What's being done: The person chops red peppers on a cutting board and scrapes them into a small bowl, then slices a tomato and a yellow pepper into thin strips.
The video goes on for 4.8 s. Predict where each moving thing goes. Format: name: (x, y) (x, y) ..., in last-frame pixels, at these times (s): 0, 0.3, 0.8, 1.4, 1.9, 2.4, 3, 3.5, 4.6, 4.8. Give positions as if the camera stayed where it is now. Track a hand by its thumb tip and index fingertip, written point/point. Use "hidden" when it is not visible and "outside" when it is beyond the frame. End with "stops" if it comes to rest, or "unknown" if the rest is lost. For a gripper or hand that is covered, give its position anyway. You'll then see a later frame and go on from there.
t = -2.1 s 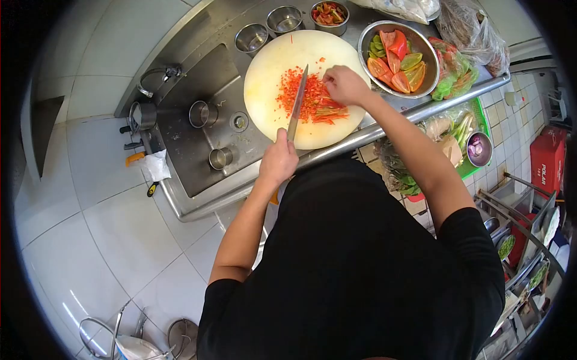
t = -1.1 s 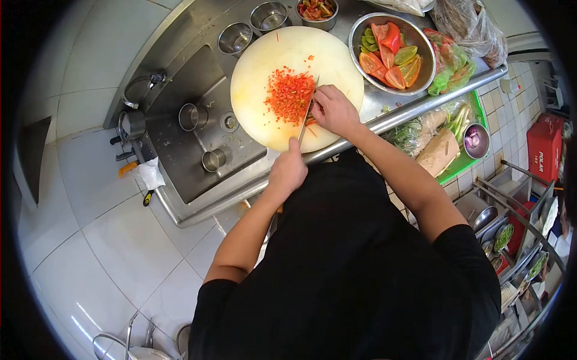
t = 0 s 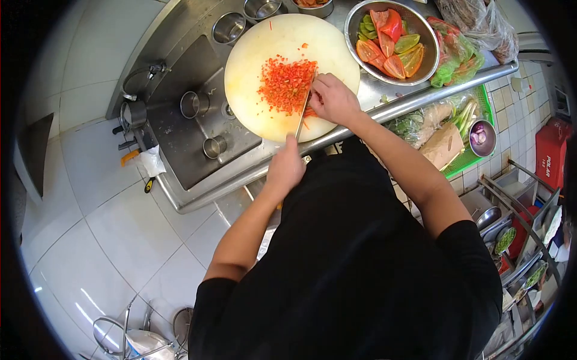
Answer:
chef's knife with orange handle: (301, 120) (300, 106) (305, 100) (305, 103) (276, 104) (290, 121) (293, 113) (295, 109) (293, 116) (295, 124)
left hand: (296, 156)/(292, 143) (292, 140)/(288, 132) (300, 128)/(293, 120) (300, 128)/(293, 123) (273, 132)/(266, 128) (284, 144)/(279, 141) (281, 142)/(278, 136) (288, 133)/(282, 129) (284, 143)/(279, 139) (287, 150)/(281, 146)
right hand: (317, 95)/(318, 90) (321, 94)/(322, 89) (323, 94)/(325, 89) (315, 120)/(325, 89) (325, 65)/(332, 56) (317, 90)/(325, 76) (320, 81)/(323, 78) (313, 123)/(324, 83) (319, 108)/(328, 89) (320, 105)/(322, 97)

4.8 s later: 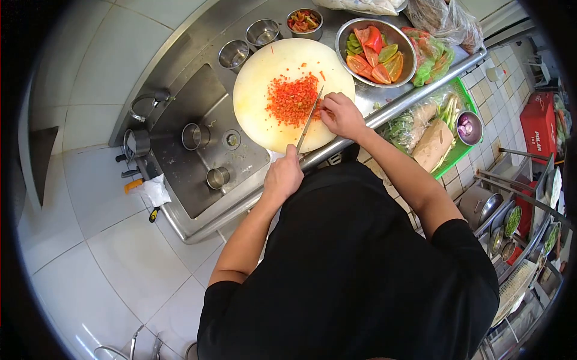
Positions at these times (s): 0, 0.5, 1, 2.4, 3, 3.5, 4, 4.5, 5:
chef's knife with orange handle: (304, 133) (307, 126) (309, 128) (314, 130) (295, 123) (297, 123) (301, 123) (304, 134) (279, 103)
chopped red pepper: (293, 100) (294, 99) (295, 100) (296, 100) (287, 99) (287, 99) (290, 100) (291, 97) (301, 91)
left hand: (299, 158)/(292, 156) (300, 149)/(295, 145) (302, 154)/(296, 150) (309, 152)/(303, 149) (290, 144)/(285, 143) (293, 146)/(288, 144) (297, 146)/(291, 143) (299, 157)/(293, 156) (273, 140)/(256, 126)
right hand: (324, 114)/(325, 108) (326, 112)/(326, 106) (327, 112)/(328, 108) (326, 125)/(331, 114) (327, 79)/(325, 74) (321, 121)/(317, 99) (318, 116)/(319, 101) (321, 112)/(321, 110) (291, 129)/(263, 121)

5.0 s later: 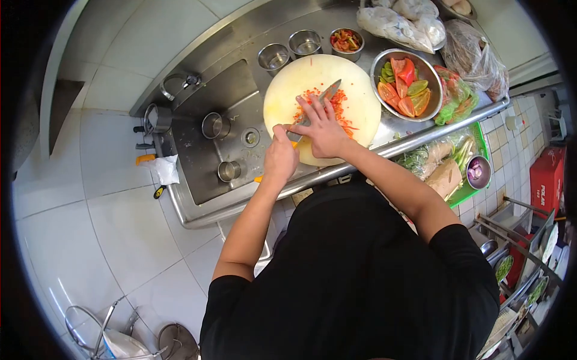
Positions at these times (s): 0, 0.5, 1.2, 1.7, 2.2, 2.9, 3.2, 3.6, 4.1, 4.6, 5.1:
chef's knife with orange handle: (309, 114) (251, 151) (324, 145) (323, 154) (329, 150) (333, 150) (332, 155) (336, 150) (327, 134) (271, 138) (295, 129)
chopped red pepper: (332, 108) (332, 108) (319, 112) (321, 112) (321, 113) (321, 113) (321, 113) (322, 112) (321, 112) (321, 112) (323, 117)
left hand: (296, 148)/(283, 131) (238, 175)/(226, 156) (313, 168)/(307, 165) (307, 182)/(306, 173) (314, 179)/(312, 170) (320, 172)/(316, 167) (315, 181)/(313, 173) (322, 172)/(317, 166) (311, 158)/(309, 150) (251, 157)/(248, 143) (280, 150)/(285, 137)
right hand: (315, 141)/(290, 127) (331, 118)/(315, 95) (345, 132)/(347, 124) (347, 133)/(348, 130) (349, 138)/(349, 131) (354, 137)/(356, 130) (356, 137)/(358, 132) (358, 137)/(360, 136) (367, 134)/(366, 130) (347, 130)/(338, 99) (305, 148)/(337, 109)

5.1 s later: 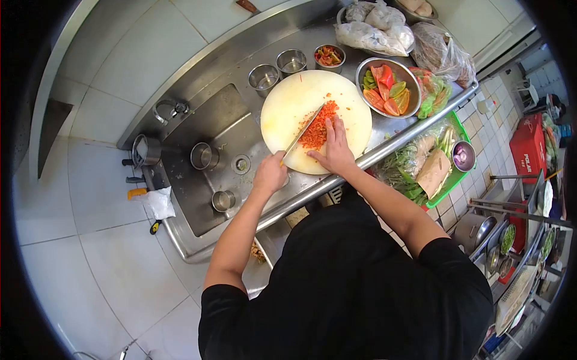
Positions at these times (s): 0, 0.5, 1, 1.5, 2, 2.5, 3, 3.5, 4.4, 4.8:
chef's knife with orange handle: (294, 143) (293, 133) (273, 113) (270, 140) (283, 145) (263, 168) (309, 163) (317, 159) (287, 156) (267, 138)
small steel bowl: (291, 62) (291, 62) (291, 62) (291, 63) (306, 60) (306, 66) stops
chopped red pepper: (317, 129) (320, 131) (320, 129) (320, 129) (320, 129) (315, 130) (317, 119) (325, 111) (306, 68) (306, 68)
left hand: (282, 165)/(285, 152) (278, 147)/(287, 135) (263, 134)/(266, 119) (258, 162)/(261, 146) (272, 165)/(275, 148) (256, 180)/(257, 189) (311, 169)/(309, 175) (320, 168)/(317, 174) (279, 176)/(280, 179) (263, 155)/(263, 149)
right hand: (307, 160)/(332, 118) (315, 139)/(343, 106) (323, 70)/(321, 67) (311, 69)/(307, 69) (322, 74)/(321, 72) (325, 125)/(328, 107) (308, 126)/(315, 115) (314, 110)/(319, 102) (299, 63)/(299, 65) (331, 67)/(329, 67)

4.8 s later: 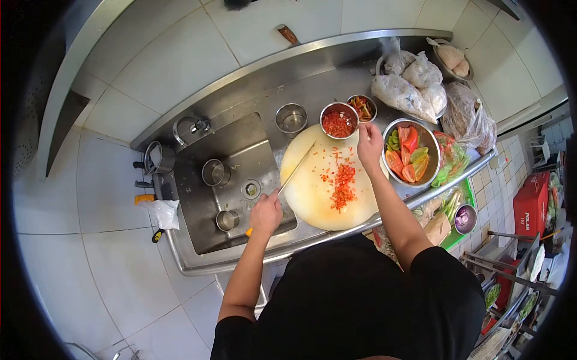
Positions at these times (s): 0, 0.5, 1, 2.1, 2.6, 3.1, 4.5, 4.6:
chef's knife with orange handle: (285, 184) (297, 173) (300, 170) (297, 215) (335, 218) (326, 183) (318, 200) (305, 200)
left hand: (279, 201)/(279, 194) (285, 192)/(290, 178) (286, 187)/(292, 174) (293, 228)/(295, 229) (335, 228)/(330, 231) (327, 196)/(320, 197) (302, 219)/(305, 207) (297, 220)/(298, 210)
right hand: (362, 127)/(360, 125) (343, 196)/(354, 173) (343, 185)/(358, 165) (330, 186)/(339, 165) (346, 174)/(346, 168) (340, 111)/(338, 107) (352, 181)/(358, 167) (360, 177)/(368, 162)

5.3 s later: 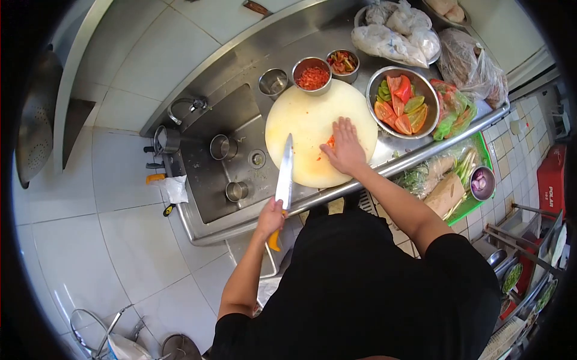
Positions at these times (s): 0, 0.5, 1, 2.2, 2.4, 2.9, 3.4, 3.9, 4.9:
chef's knife with orange handle: (284, 187) (331, 184) (303, 125) (286, 127) (298, 158) (298, 203) (311, 163) (250, 170) (311, 191)
left hand: (282, 200)/(286, 201) (332, 192)/(333, 196) (309, 129)/(309, 132) (277, 146)/(280, 131) (284, 173)/(289, 159) (297, 215)/(299, 221) (316, 165)/(317, 169) (247, 189)/(254, 184) (308, 196)/(308, 206)
right hand: (325, 144)/(340, 123) (331, 133)/(339, 122) (294, 55)/(299, 56) (329, 150)/(338, 134) (355, 136)/(370, 122) (329, 144)/(345, 126) (309, 93)/(320, 79) (304, 57)/(308, 56) (335, 150)/(332, 139)

